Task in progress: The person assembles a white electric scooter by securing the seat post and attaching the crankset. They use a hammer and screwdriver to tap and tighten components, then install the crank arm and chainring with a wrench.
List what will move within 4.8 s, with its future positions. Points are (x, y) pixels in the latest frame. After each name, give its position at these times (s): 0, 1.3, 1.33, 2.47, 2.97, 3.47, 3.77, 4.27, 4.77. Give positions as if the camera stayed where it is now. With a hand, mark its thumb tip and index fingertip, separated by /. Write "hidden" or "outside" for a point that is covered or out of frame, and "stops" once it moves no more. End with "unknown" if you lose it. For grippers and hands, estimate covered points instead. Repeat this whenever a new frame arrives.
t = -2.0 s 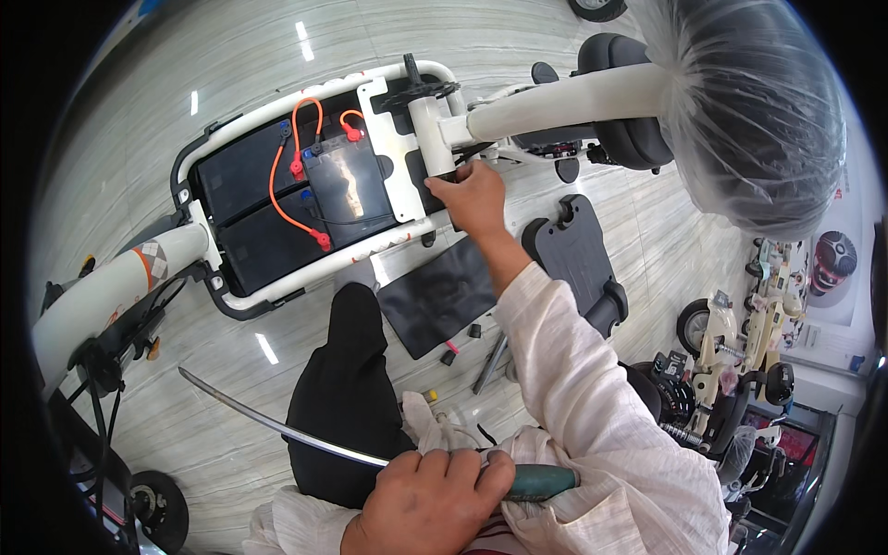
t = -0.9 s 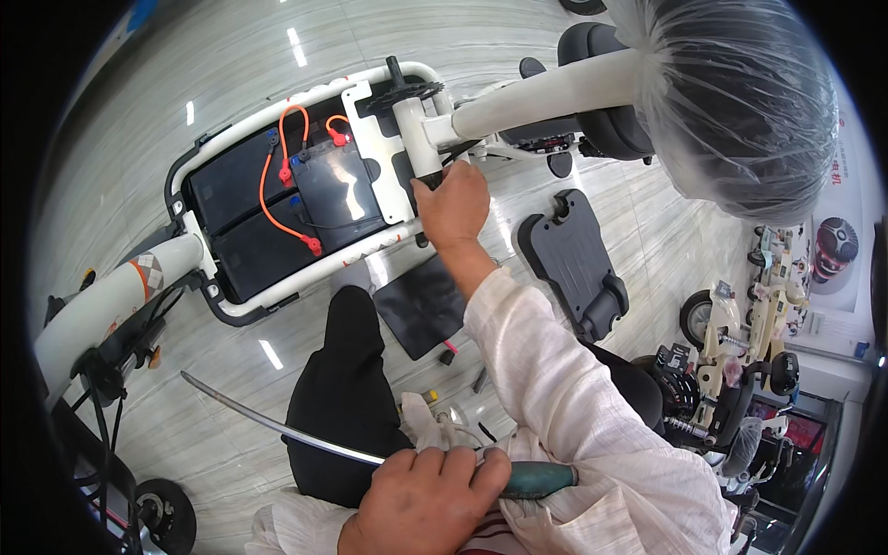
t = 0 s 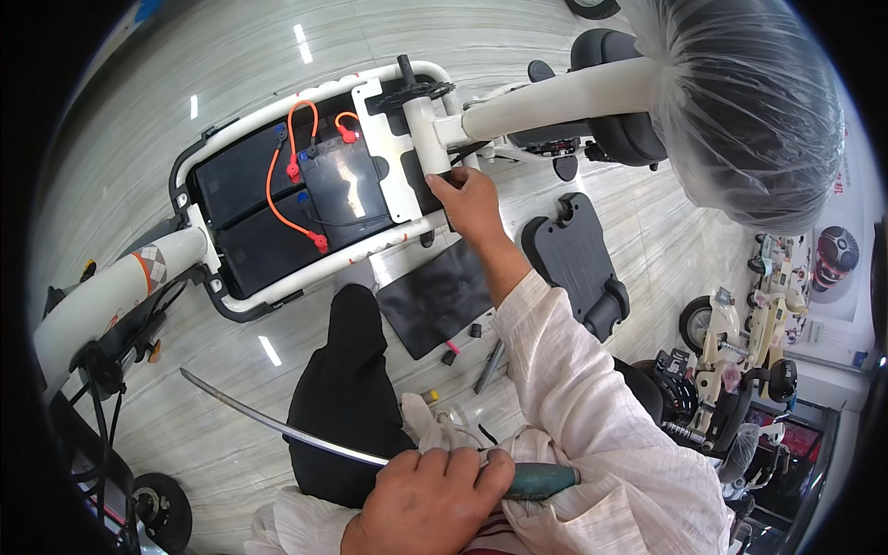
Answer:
long screwdriver with green handle: (382, 462) (398, 456) (398, 456) (403, 456) (405, 455) (404, 455) (404, 455) (413, 454) (449, 444)
black bearing cup: (443, 179) (442, 180) (441, 181) (441, 180) (442, 182) (440, 182) (447, 198) (471, 255) (507, 268)
left hand: (485, 491)/(494, 462) (500, 487)/(507, 457) stops
right hand: (427, 181)/(449, 181) (423, 188)/(450, 181) (423, 186)/(452, 179) (425, 185)/(450, 179) (426, 185)/(450, 180) (427, 190)/(454, 180) (433, 205)/(455, 202) (464, 273)/(472, 247) (499, 276)/(501, 263)

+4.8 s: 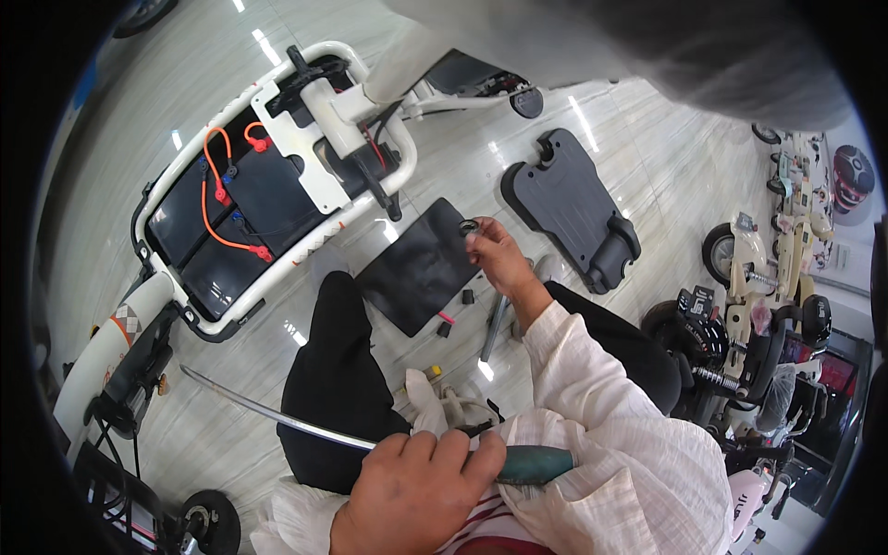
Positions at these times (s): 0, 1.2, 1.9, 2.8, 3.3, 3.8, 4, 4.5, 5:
long screwdriver with green handle: (377, 447) (411, 430) (423, 407) (439, 409) (381, 377) (463, 364) (472, 376) (533, 391) (505, 316)
black bearing cup: (469, 229) (427, 267) stops
silver open-end wrench: hidden hidden hidden hidden (504, 302) (508, 296) (510, 293) (514, 286) (659, 262)
left hand: (478, 478)/(490, 446) (506, 441)/(522, 418) (484, 428)/(501, 405) (434, 397)/(424, 364) (407, 385)/(407, 341) (498, 386)/(520, 336) (494, 401)/(529, 352) (526, 384)/(550, 340) (520, 302)/(508, 270)
right hand: (468, 237)/(470, 223) (488, 248)/(465, 253) (462, 294)/(470, 277) (496, 307)/(491, 296) (498, 306)/(503, 304) (496, 297)/(499, 304) (498, 298)/(504, 303) (515, 278)/(514, 280) (693, 258)/(667, 248)

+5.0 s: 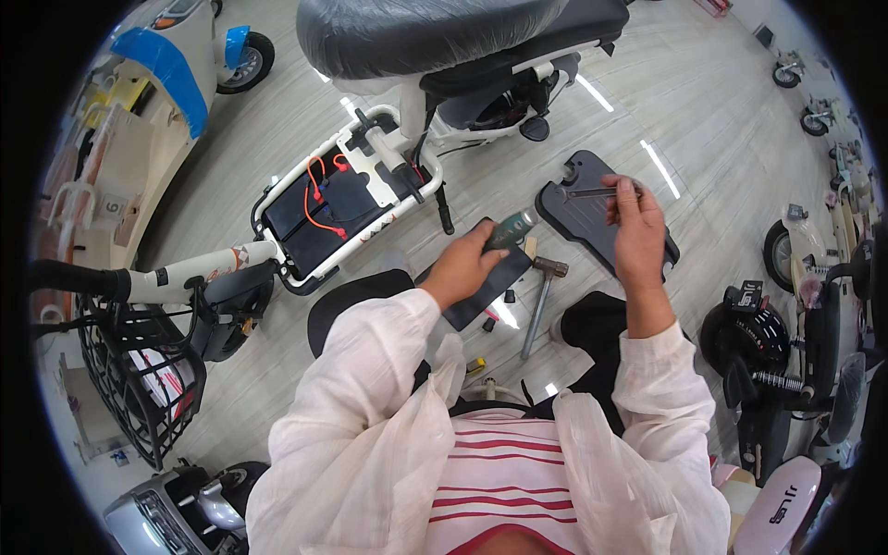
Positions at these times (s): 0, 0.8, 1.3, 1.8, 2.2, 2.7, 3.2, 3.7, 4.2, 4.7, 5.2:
long screwdriver with green handle: (479, 250) (504, 261) (489, 271) (484, 280) stops
silver open-end wrench: (594, 193) (570, 201) (568, 198) (543, 181) (431, 219) (322, 134) (365, 113) (362, 111) (338, 104) (362, 111) (370, 111)
left hand: (505, 254)/(497, 233) (523, 258)/(517, 245) (496, 277)/(493, 257) (522, 171)/(528, 189) (437, 207)/(444, 213) (332, 131)/(335, 142) (378, 112)/(383, 118) (375, 108)/(375, 122) (339, 101)/(352, 102) (361, 106)/(366, 109) (370, 104)/(375, 109)
right hand: (623, 181)/(602, 183) (613, 179)/(590, 190) (619, 176)/(595, 184) (557, 151)/(544, 167) (502, 176)/(494, 180) outside outside outside outside (447, 220)/(462, 219) (429, 214)/(443, 217)

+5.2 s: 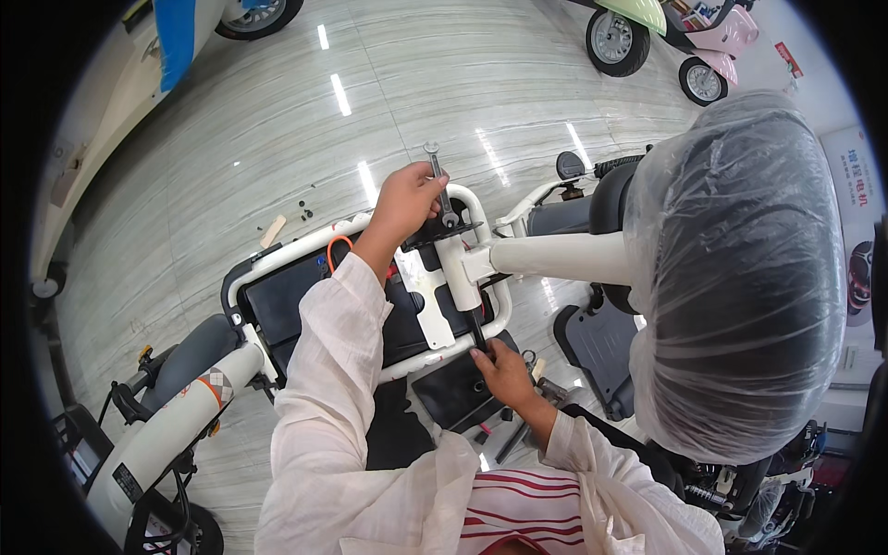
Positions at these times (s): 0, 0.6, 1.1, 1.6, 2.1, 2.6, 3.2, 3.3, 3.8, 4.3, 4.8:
silver open-end wrench: (440, 185) (447, 184) (445, 188) (472, 182) (467, 186) (463, 189) (442, 171) (460, 169) (590, 393) (594, 387) (510, 383)
left hand: (447, 177)/(444, 181) (452, 179)/(453, 181) (442, 186)/(448, 184) (438, 204)/(430, 200) (437, 196)/(433, 202) (437, 191)/(438, 197) (425, 189)/(432, 184) (428, 193)/(439, 179) (443, 219)/(456, 217) (440, 213)/(448, 204) (494, 389)/(505, 363)
right hand: (475, 351)/(485, 352) (485, 331)/(492, 328) (431, 159)/(439, 166) (476, 146)/(470, 163) (464, 152)/(461, 170) (462, 156)/(457, 174) (431, 150)/(435, 169) (451, 145)/(450, 167) (596, 381)/(588, 387) (596, 375)/(588, 374) (505, 400)/(509, 372)

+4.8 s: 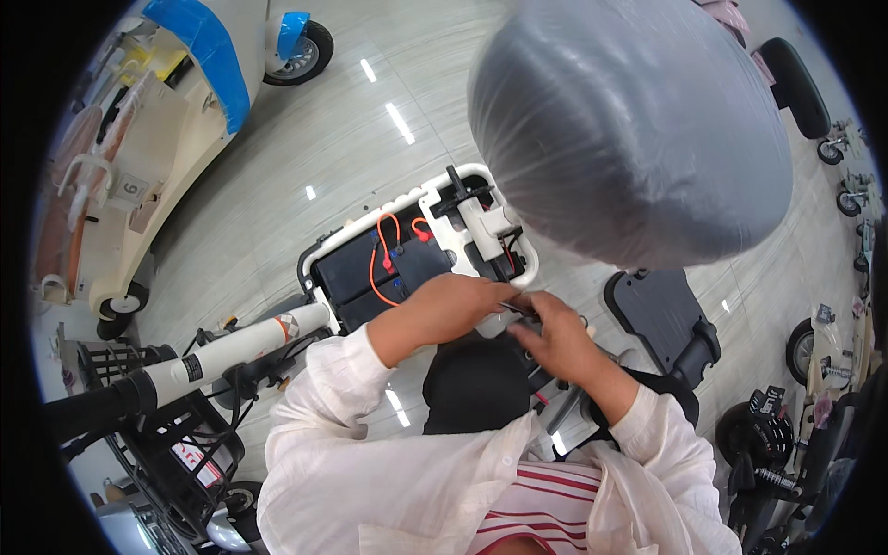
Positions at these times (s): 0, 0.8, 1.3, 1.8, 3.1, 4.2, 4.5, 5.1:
silver open-end wrench: (520, 311) (452, 160) (469, 161) (473, 170) (436, 206) (450, 178) (460, 175) (438, 178)
left hand: (503, 314)/(515, 293) (455, 135)/(445, 149) (475, 136)/(463, 147) (481, 146)/(461, 157) (424, 211)/(432, 207) (451, 179)/(450, 178) (462, 179)/(458, 178) (439, 177)/(436, 179)
right hand: (516, 327)/(519, 301) (569, 327)/(576, 300) (568, 332)/(574, 309) (564, 340)/(568, 314) (529, 297)/(528, 308) (526, 298)/(516, 316) stops

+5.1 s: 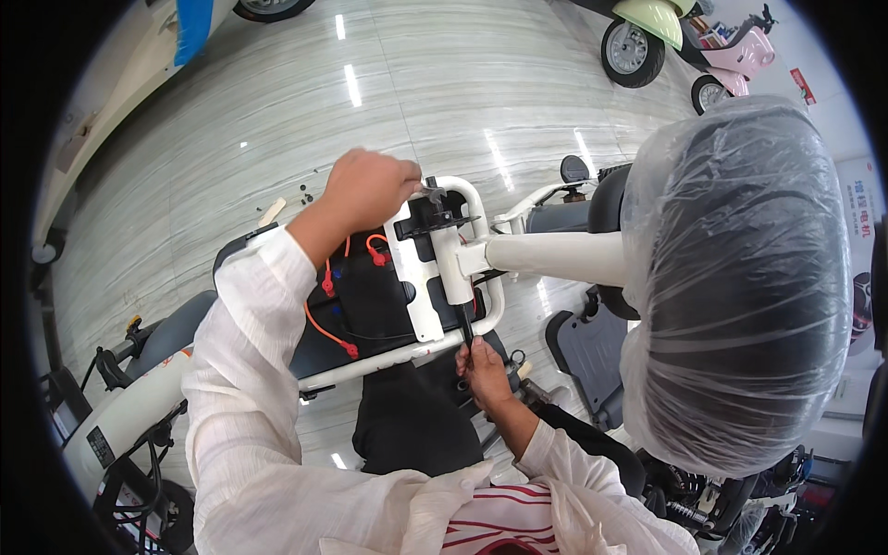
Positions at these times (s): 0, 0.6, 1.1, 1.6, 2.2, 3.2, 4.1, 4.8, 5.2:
silver open-end wrench: (413, 186) (443, 189) (418, 191) (441, 190) (423, 200) (425, 203) (422, 204) (405, 218) (441, 193)
left hand: (417, 186)/(410, 186) (444, 197)/(437, 189) (424, 192)/(414, 193) (446, 194)/(439, 188) (435, 195)/(424, 192) (442, 194)/(418, 199) (437, 198)/(418, 202) (414, 216)/(403, 218) (451, 191)/(444, 189)

